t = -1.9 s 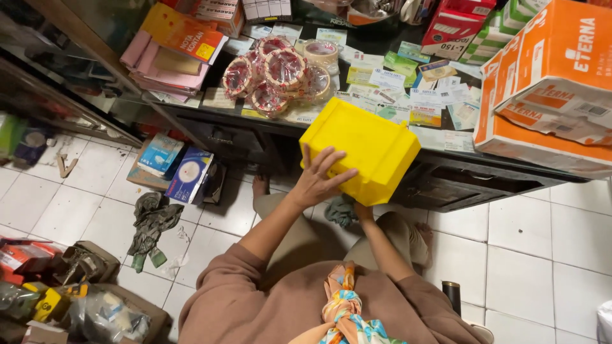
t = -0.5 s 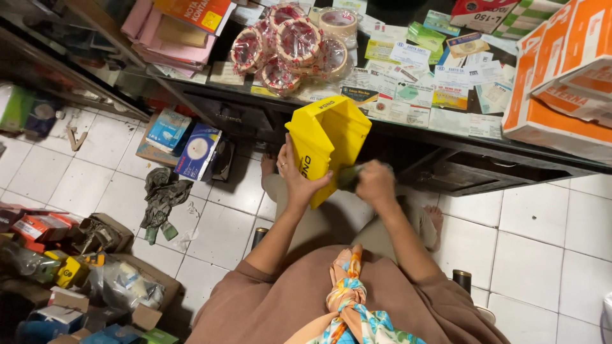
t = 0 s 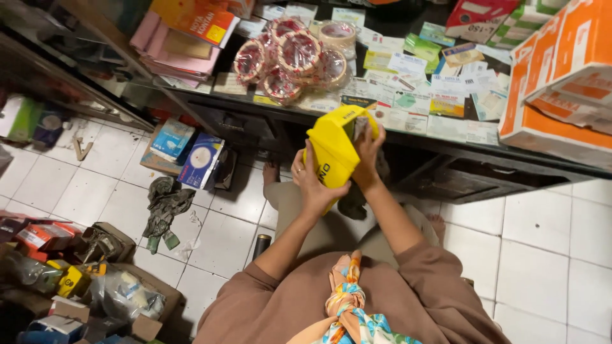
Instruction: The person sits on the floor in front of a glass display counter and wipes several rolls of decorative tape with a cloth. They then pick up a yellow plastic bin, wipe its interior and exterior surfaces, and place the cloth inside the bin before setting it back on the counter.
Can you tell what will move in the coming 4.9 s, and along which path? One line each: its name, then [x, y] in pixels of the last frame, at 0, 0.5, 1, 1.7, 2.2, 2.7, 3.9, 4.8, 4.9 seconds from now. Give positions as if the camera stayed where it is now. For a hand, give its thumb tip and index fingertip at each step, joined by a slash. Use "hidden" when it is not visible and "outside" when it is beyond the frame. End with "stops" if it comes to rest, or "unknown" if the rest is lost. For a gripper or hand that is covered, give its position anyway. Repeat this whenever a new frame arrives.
yellow plastic bin: [338, 145] [337, 153] [343, 147] [353, 149] [388, 136] [361, 99] [422, 89] stops
grey-green wiping cloth: [361, 134] [364, 129] [393, 147] [344, 220] [346, 211] [362, 184] [356, 160] [392, 156] [391, 156]
left hand: [352, 183]/[305, 140] [352, 188]/[310, 142] [355, 187]/[310, 142] [362, 195]/[307, 150] [382, 192]/[348, 155] [360, 148]/[303, 106] [331, 166]/[343, 187] [368, 109]/[365, 81] [370, 115]/[371, 90]
right hand: [348, 127]/[352, 124] [351, 121]/[365, 111] [377, 151]/[388, 138] [364, 173]/[363, 160] [368, 168]/[374, 154] [364, 163]/[382, 144] [364, 160]/[366, 145] [396, 148]/[413, 133] [406, 140]/[427, 125]

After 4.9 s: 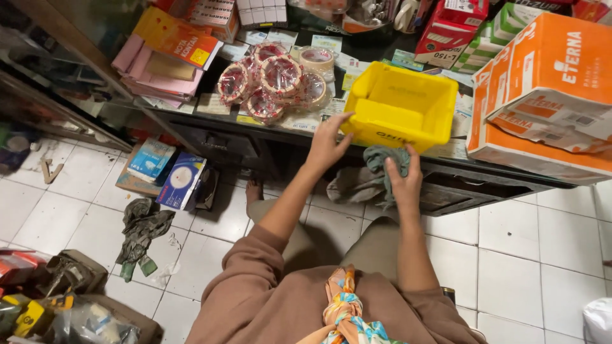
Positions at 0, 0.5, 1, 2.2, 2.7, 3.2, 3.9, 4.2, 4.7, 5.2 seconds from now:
yellow plastic bin: [401, 108] [400, 97] [418, 98] [408, 112] [385, 166] [376, 178] [429, 119] [423, 95] stops
grey-green wiping cloth: [375, 174] [386, 178] [381, 173] [325, 215] [326, 212] [325, 214] [325, 212] [333, 215] [340, 212] [334, 235]
left hand: [353, 136]/[354, 113] [361, 133]/[340, 92] [376, 148]/[370, 133] [331, 211]/[320, 211] [328, 209]/[314, 208] [326, 210]/[313, 208] [331, 210]/[319, 210] [335, 211]/[324, 209] [332, 181]/[346, 201] [296, 100]/[290, 81]
right hand: [388, 159]/[407, 144] [375, 168]/[382, 158] [371, 171]/[386, 156] [384, 164]/[382, 165] [450, 176]/[436, 165] [430, 174]/[420, 170] [415, 168]/[436, 159] [386, 144]/[392, 136] [344, 208]/[345, 197] [334, 209]/[342, 210]

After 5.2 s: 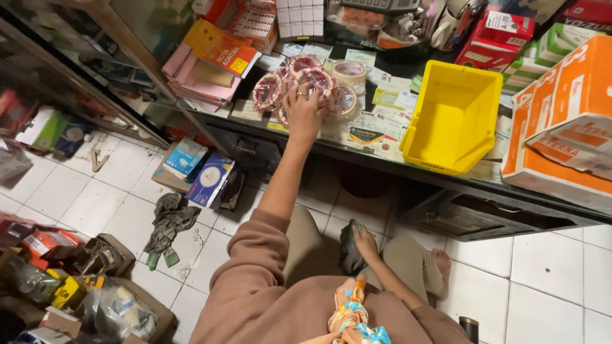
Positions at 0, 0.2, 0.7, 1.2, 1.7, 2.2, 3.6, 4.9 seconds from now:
grey-green wiping cloth: [351, 248] [353, 249] [369, 207] [367, 235] [361, 239] [369, 220] [380, 125] [380, 125]
red-printed wrapped tape roll: [313, 85] [314, 85] [348, 174] [353, 229] [351, 241] [344, 197] [316, 182] [314, 179]
red-printed wrapped tape roll: hidden hidden [318, 97] [318, 97] [318, 97] [318, 97] [318, 97] [334, 128]
left hand: [324, 112]/[321, 94] [318, 100]/[317, 98] [335, 185]/[331, 184] [351, 231]/[347, 231] [356, 245]/[350, 239] [328, 201]/[334, 194] [327, 200]/[316, 186] [312, 196]/[310, 181]
right hand: [354, 223]/[362, 225] [356, 224]/[366, 225] [382, 204]/[389, 194] [377, 211]/[386, 215] [358, 215]/[367, 214] [377, 194]/[380, 196] [327, 198]/[329, 191] [342, 143]/[350, 131]

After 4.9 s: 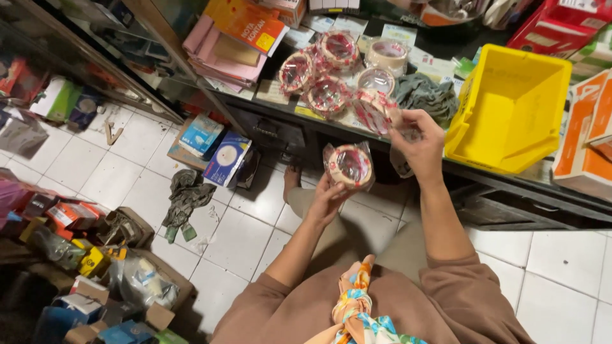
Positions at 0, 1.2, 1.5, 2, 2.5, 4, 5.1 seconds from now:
red-printed wrapped tape roll: [350, 165] [509, 127] [503, 108] [490, 99] [485, 98] hidden hidden
red-printed wrapped tape roll: [376, 112] [520, 119] [511, 99] [493, 91] [492, 88] hidden hidden
red-printed wrapped tape roll: [338, 49] [338, 49] [338, 49] [338, 49] [338, 49] [558, 51] [504, 84]
left hand: [346, 183]/[342, 166] [443, 181]/[438, 158] [464, 151]/[446, 143] [459, 147]/[441, 149] [454, 146]/[438, 147] [535, 76]/[566, 59] [487, 93]/[504, 76]
right hand: [387, 130]/[397, 116] [512, 152]/[552, 146] [504, 118]/[509, 108] [475, 116]/[481, 95] [472, 115]/[477, 91] [482, 104]/[478, 104] [488, 110]/[512, 81]

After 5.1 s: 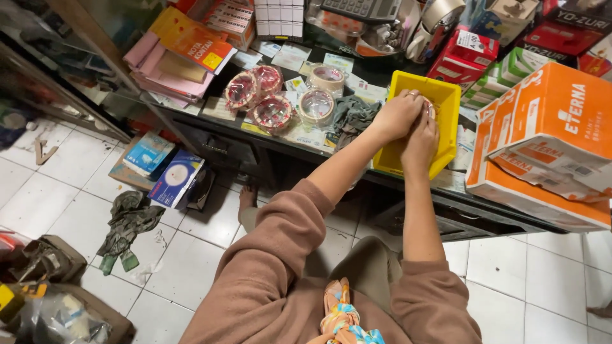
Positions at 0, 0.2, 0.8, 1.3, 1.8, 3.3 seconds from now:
red-printed wrapped tape roll: [240, 90] [240, 90] [240, 90] [239, 86] [244, 74] [419, 102]
left hand: [410, 116]/[421, 102] [414, 112]/[425, 99] [384, 95]/[400, 81] [257, 103]/[242, 93] [246, 94]/[241, 81] [413, 112]/[421, 114]
right hand: [409, 130]/[425, 105] [409, 122]/[415, 111] [395, 126]/[403, 110] [395, 128]/[403, 112] [397, 129]/[404, 113] [412, 142]/[411, 140]

